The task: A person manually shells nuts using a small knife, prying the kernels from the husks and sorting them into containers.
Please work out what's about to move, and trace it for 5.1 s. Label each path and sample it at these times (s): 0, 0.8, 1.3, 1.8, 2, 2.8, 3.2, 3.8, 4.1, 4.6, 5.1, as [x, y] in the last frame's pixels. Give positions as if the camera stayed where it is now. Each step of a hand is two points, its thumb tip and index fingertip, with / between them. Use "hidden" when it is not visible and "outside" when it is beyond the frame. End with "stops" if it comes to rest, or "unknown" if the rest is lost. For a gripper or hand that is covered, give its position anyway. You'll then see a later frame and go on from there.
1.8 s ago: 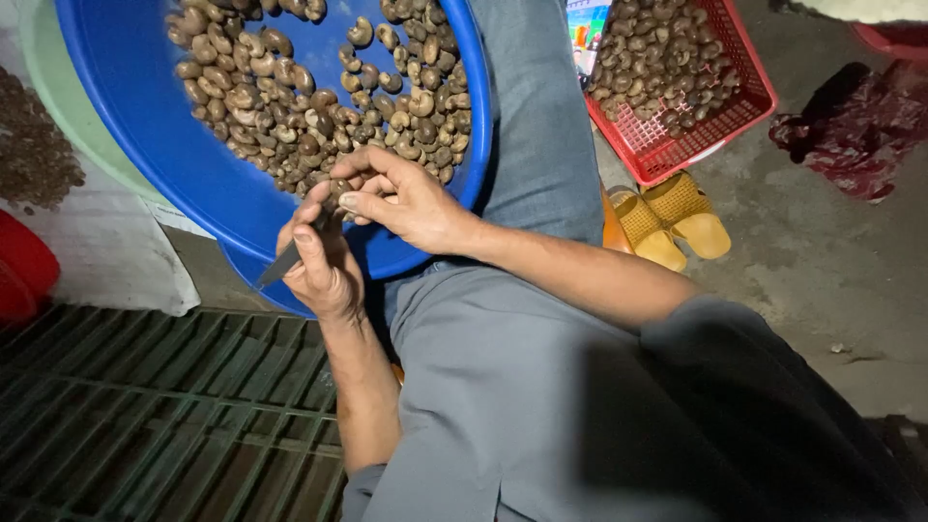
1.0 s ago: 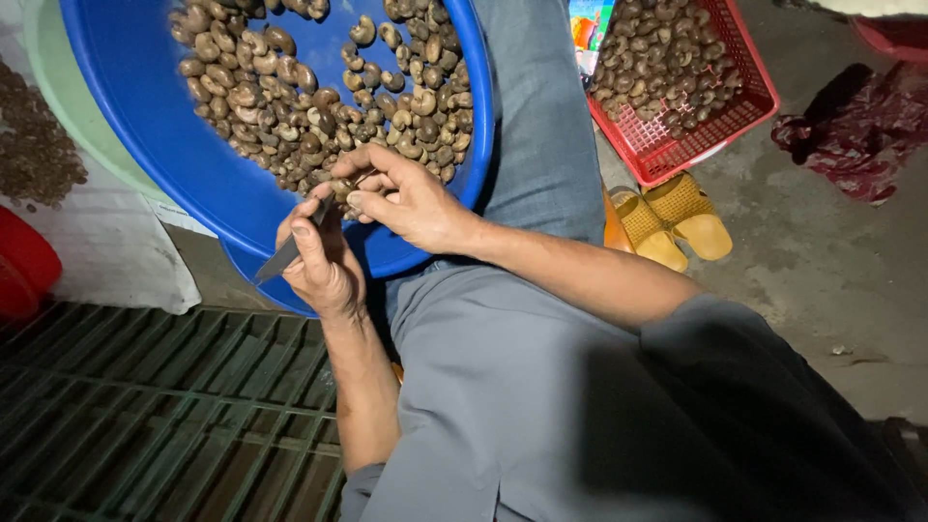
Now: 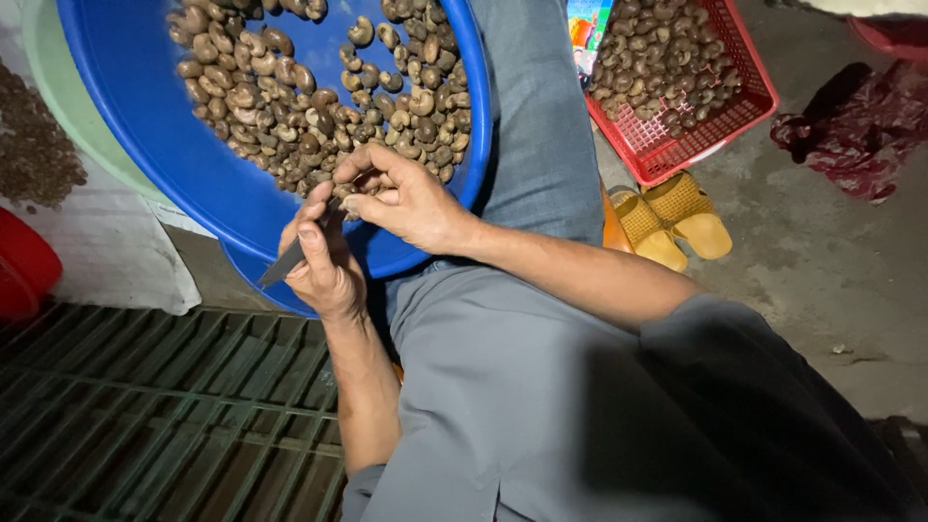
small metal knife: [294, 252] [296, 253] [288, 251] [268, 251] [264, 246] [366, 189] hidden hidden hidden [277, 256] [307, 256]
left hand: [302, 225]/[317, 209] [304, 224]/[316, 208] [292, 224]/[305, 207] [254, 235]/[276, 204] [257, 222]/[259, 189] [384, 192]/[360, 180] [368, 205]/[347, 187] [380, 224]/[352, 201] [312, 227]/[325, 211] [250, 250]/[287, 223] [324, 240]/[332, 231]
right hand: [348, 201]/[339, 171] [350, 207]/[339, 180] [347, 208]/[333, 179] [547, 45]/[555, 33] [678, 15]/outside [394, 193]/[371, 187] [384, 211]/[368, 193] [380, 213]/[362, 184] [379, 207]/[362, 182] [375, 223]/[357, 186] [373, 224]/[359, 186]

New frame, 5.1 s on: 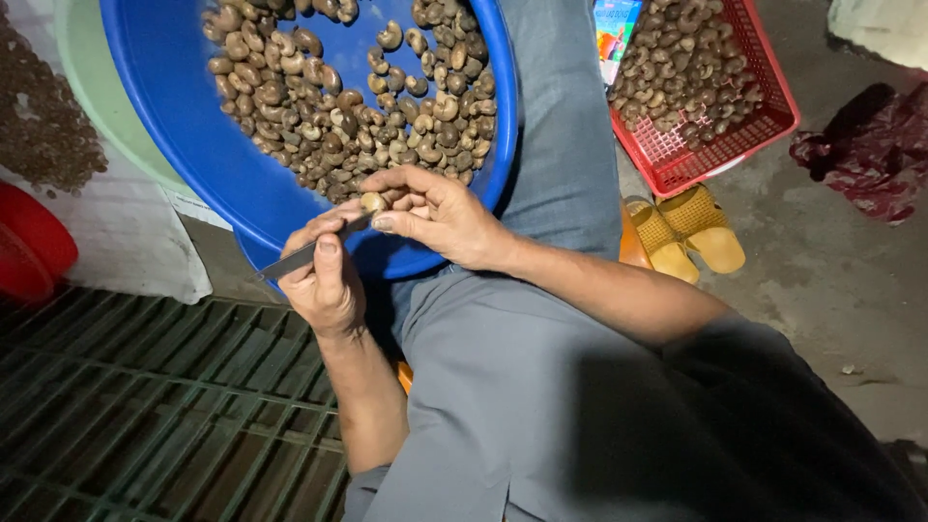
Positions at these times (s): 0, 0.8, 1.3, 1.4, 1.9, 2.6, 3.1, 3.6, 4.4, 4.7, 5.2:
left hand: [329, 236]/[338, 228] [348, 236]/[344, 229] [354, 232]/[347, 227] [352, 232]/[347, 228] [344, 227]/[341, 226] [344, 224]/[350, 211] [354, 227]/[357, 216] stops

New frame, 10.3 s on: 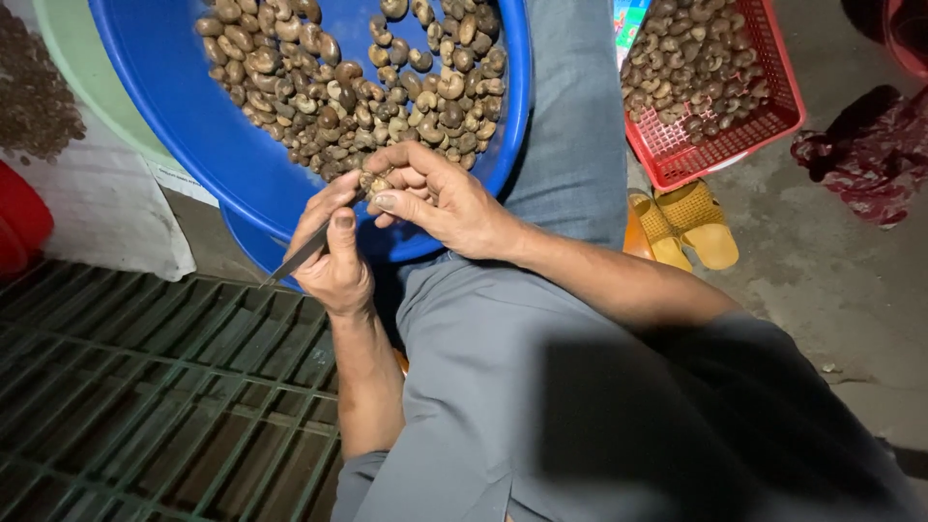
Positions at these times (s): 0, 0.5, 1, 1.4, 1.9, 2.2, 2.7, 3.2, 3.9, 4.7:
small metal knife: [309, 245] [307, 244] [306, 242] [304, 244] [302, 239] [271, 246] [265, 220] [338, 113] [366, 73] [341, 198]
pale tan cashew nut: [376, 186] [376, 184] [378, 183] [380, 184] [386, 185] [484, 119] hidden hidden hidden hidden
left hand: [346, 210]/[349, 198] [341, 210]/[347, 199] [339, 208]/[345, 198] [339, 210]/[343, 200] [325, 212]/[315, 191] [260, 234]/[302, 211] [277, 194]/[274, 169] [351, 111]/[348, 97] [384, 80]/[358, 77] [380, 199]/[381, 186]
right hand: [385, 198]/[368, 165] [384, 196]/[367, 163] [388, 193]/[372, 168] [388, 194]/[370, 167] [389, 187]/[370, 165] [494, 116]/[493, 86] [713, 52]/[721, 47] outside [415, 228]/[396, 220] [408, 202]/[395, 150]

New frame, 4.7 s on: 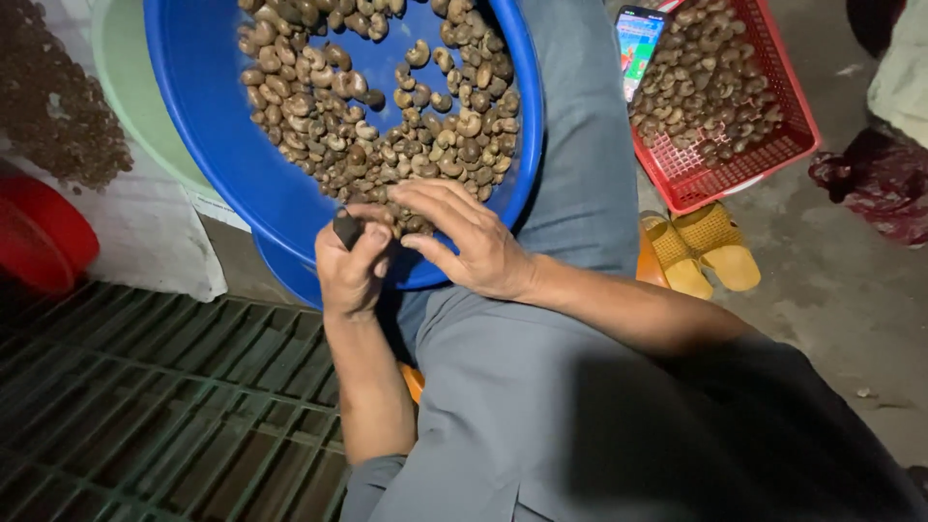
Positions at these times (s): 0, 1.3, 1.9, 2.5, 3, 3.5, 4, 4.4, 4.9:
small metal knife: [348, 229] [304, 259] [314, 255] [326, 262] [329, 264] stops
left hand: [383, 229]/[385, 217] [252, 263]/[306, 232] [315, 244]/[334, 225] [347, 242]/[361, 227] [353, 243]/[364, 228] [363, 241]/[363, 229] [369, 247]/[370, 240] stops

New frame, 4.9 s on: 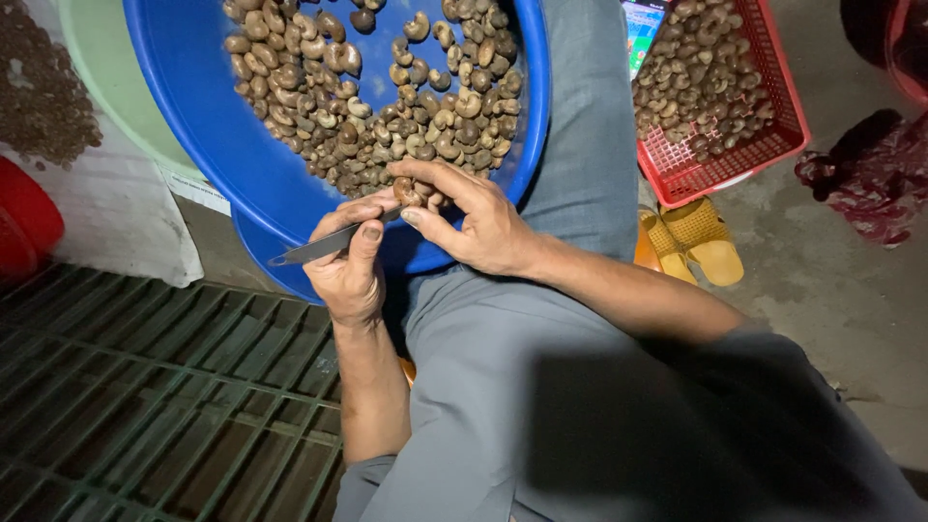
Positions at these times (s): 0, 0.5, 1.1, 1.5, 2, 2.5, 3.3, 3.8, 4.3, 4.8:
left hand: [378, 222]/[375, 216] [378, 222]/[375, 216] [376, 221]/[373, 215] [376, 222]/[374, 216] [373, 220]/[372, 212] [369, 215]/[369, 209] [374, 213]/[376, 205] [363, 213]/[370, 206] [362, 211]/[367, 202] [361, 210]/[363, 200]

